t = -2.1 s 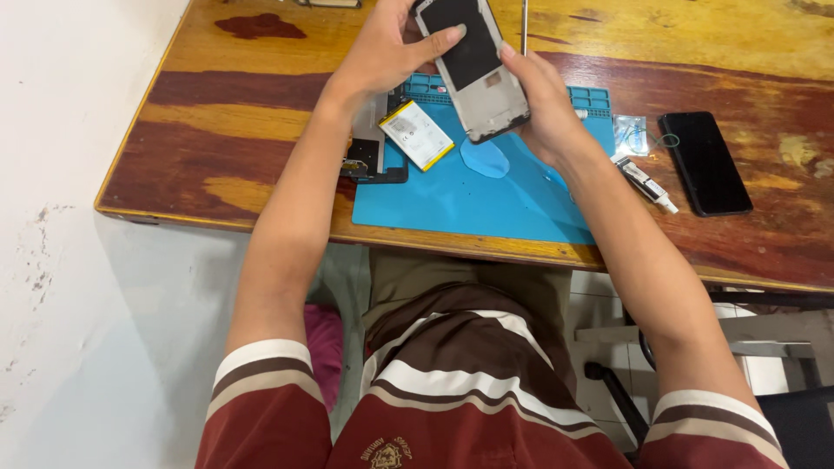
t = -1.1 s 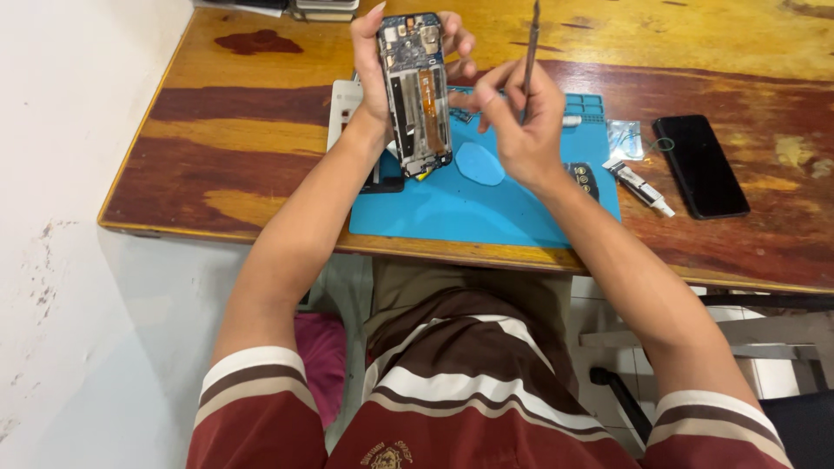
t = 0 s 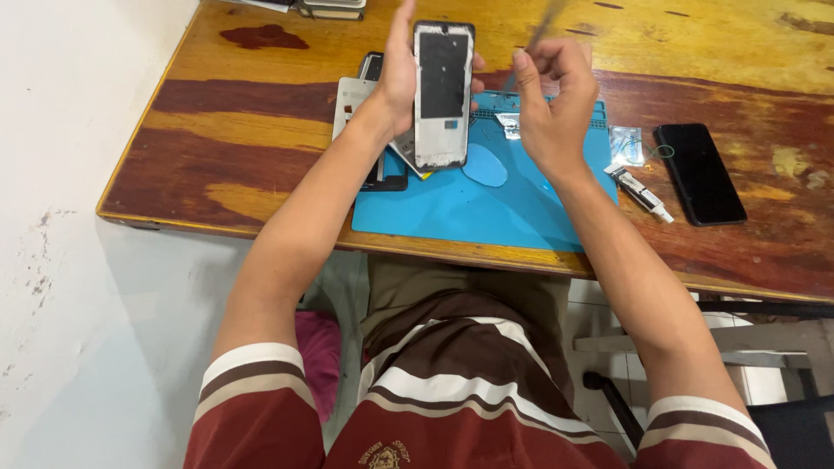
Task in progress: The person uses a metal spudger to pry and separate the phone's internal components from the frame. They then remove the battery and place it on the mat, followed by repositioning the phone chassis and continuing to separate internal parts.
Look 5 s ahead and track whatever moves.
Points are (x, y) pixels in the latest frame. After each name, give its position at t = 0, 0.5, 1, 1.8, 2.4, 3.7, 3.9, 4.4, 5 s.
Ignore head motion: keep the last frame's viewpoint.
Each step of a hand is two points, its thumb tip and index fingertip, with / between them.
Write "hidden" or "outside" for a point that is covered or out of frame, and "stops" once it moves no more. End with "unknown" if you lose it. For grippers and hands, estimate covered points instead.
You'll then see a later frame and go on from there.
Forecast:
phone chassis: (443, 95) (454, 105) (454, 105) (448, 89) (448, 87) (451, 89) (450, 89) (450, 88) (417, 65)
metal spudger: (534, 42) (524, 72) (496, 93) (442, 87) (443, 91) (441, 93) (440, 93) (441, 98) (424, 116)
left hand: outside/(474, 53) (433, 14)/(501, 69) (436, 20)/(481, 56) (397, 14)/(475, 42) (394, 14)/(476, 39) (395, 15)/(475, 36) (397, 14)/(474, 35) (378, 16)/(477, 43) outside/(433, 13)
right hand: (515, 51)/(528, 56) (514, 60)/(525, 73) (479, 90)/(477, 78) (446, 126)/(446, 66) (445, 127)/(446, 66) (444, 127)/(442, 70) (445, 128)/(441, 72) (446, 130)/(439, 75) (439, 149)/(420, 102)

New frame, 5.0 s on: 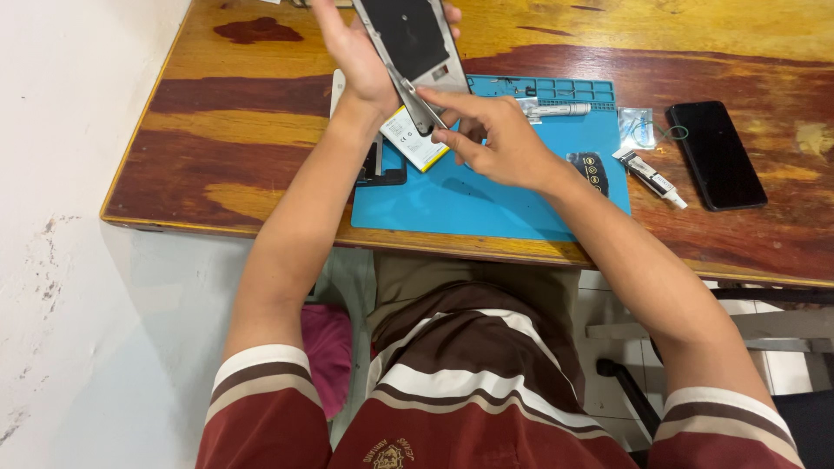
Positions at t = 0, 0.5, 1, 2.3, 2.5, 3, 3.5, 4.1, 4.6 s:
phone chassis: (413, 52) (433, 67) (430, 65) (435, 67) (434, 67) (435, 68) (437, 74) (434, 73) (423, 78)
metal spudger: (424, 106) (434, 99) (430, 100) (514, 86) (511, 86) (505, 87) (503, 96) (502, 106) (493, 119)
left hand: outside outside/(457, 17) outside/(454, 12) (427, 55)/(463, 17) (427, 47)/(463, 14) outside/(460, 12) outside/(458, 25) outside/(452, 38) outside/(431, 40)
right hand: (440, 139)/(419, 91) (444, 126)/(426, 78) (441, 128)/(426, 78) (493, 63)/(506, 63) (491, 66)/(500, 52) (486, 71)/(483, 64) (484, 83)/(484, 98) (490, 102)/(491, 124) (484, 119)/(496, 140)

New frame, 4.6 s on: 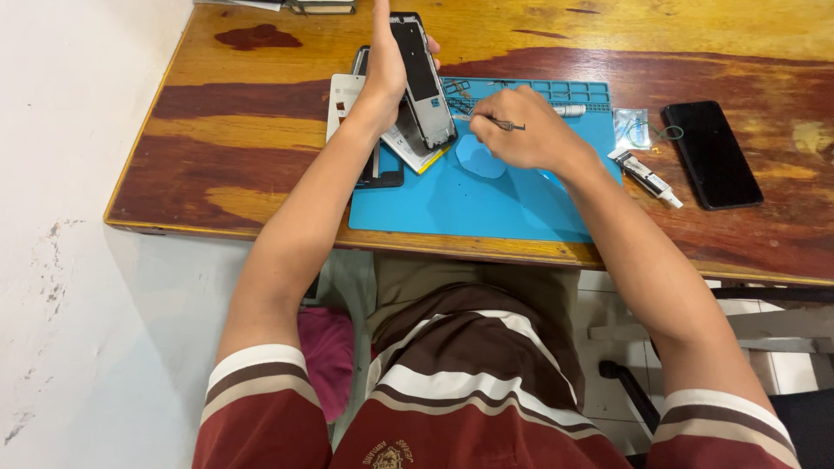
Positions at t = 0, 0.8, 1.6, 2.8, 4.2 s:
left hand: (379, 2)/(429, 44) (377, 1)/(431, 39) (381, 1)/(434, 39) (393, 1)/(444, 44) outside/(448, 37)
right hand: (481, 121)/(494, 142) (477, 136)/(502, 146) (474, 135)/(500, 154) (473, 137)/(468, 156) (482, 133)/(481, 145)

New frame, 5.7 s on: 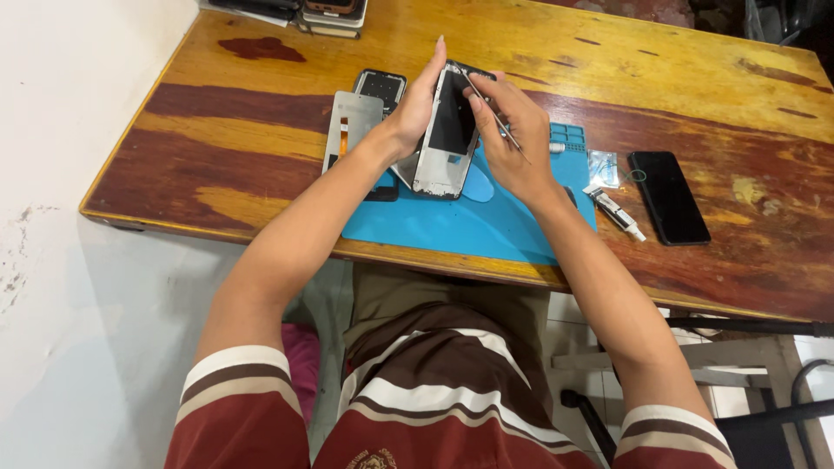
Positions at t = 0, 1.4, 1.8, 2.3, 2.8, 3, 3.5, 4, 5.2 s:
metal spudger: (491, 111) (471, 145) (451, 155) (446, 154) (445, 155) (445, 154) (447, 159) (471, 157) (527, 107)
left hand: (436, 45)/(495, 74) (440, 44)/(504, 83) (455, 53)/(516, 92) (448, 48)/(508, 91) (447, 47)/(507, 90) (446, 49)/(507, 89) (441, 52)/(503, 90) (439, 52)/(498, 92) (455, 69)/(480, 96)
right hand: (473, 100)/(473, 76) (445, 150)/(434, 136) (420, 172)/(414, 176) (423, 165)/(413, 175) (422, 165)/(412, 176) (419, 166)/(423, 183) (423, 179)/(447, 193) (450, 180)/(455, 186) (500, 95)/(497, 95)

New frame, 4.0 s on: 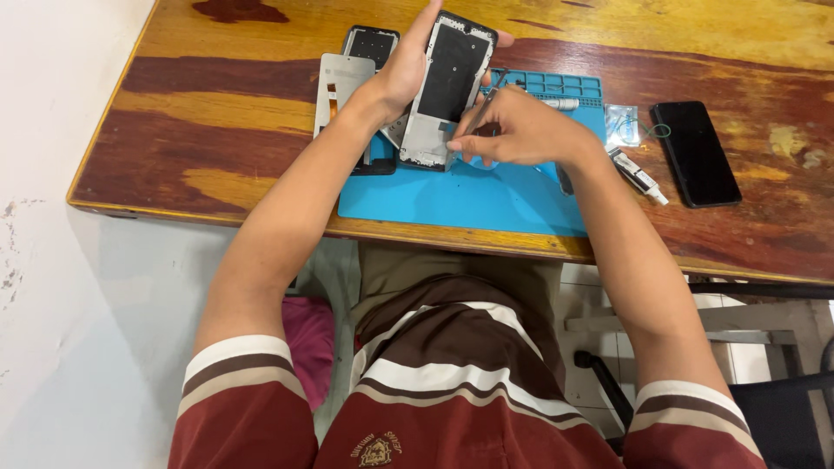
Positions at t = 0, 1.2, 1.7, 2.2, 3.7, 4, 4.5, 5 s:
phone chassis: (447, 91) (456, 95) (456, 96) (455, 100) (454, 86) (459, 91) (458, 83) (466, 88)
metal spudger: (476, 120) (536, 59) (539, 58) (522, 77) (517, 90) (528, 89) (543, 78) (547, 73)
left hand: outside/(503, 43) (454, 19)/(484, 49) (457, 17)/(485, 61) (464, 19)/(488, 60) (455, 16)/(458, 35) (470, 21)/(482, 6) (449, 11)/(484, 9) (469, 17)/(491, 24)
right hand: (453, 146)/(459, 153) (505, 46)/(502, 46) (505, 45)/(503, 42) (494, 61)/(481, 51) (478, 55)/(479, 50) (493, 53)/(497, 46) (499, 41)/(497, 35) (504, 35)/(504, 24)

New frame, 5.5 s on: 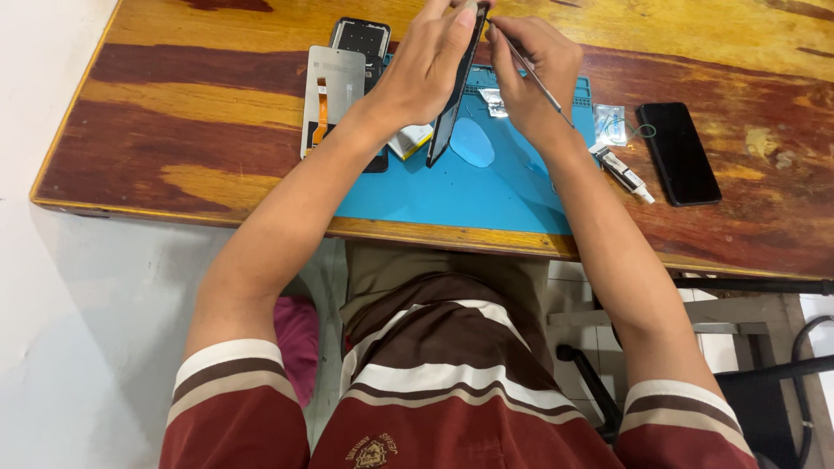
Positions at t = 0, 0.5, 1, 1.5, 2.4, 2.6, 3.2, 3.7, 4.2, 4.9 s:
phone chassis: (457, 86) (454, 84) (453, 82) (452, 84) (446, 83) (442, 83) (440, 81) stops
metal spudger: (532, 74) (516, 82) (529, 78) (529, 80) (519, 83) (514, 90) (506, 102) (505, 100) (482, 113) (561, 77)
left hand: (467, 16)/(483, 36) (454, 10)/(460, 40) (452, 6)/(449, 31) (452, 7)/(445, 37) (443, 20)/(452, 14) (439, 23)/(449, 16) (440, 22)/(451, 16) (435, 17)/outside (427, 14)/(435, 8) (420, 33)/outside
right hand: (495, 32)/(493, 21) (476, 54)/(470, 43) (481, 46)/(476, 53) (485, 47)/(479, 50) (471, 57)/(468, 65) (463, 73)/(462, 81) (461, 73)/(473, 106) (460, 98)/(475, 126) (450, 135)/(467, 156) (490, 70)/(491, 76)

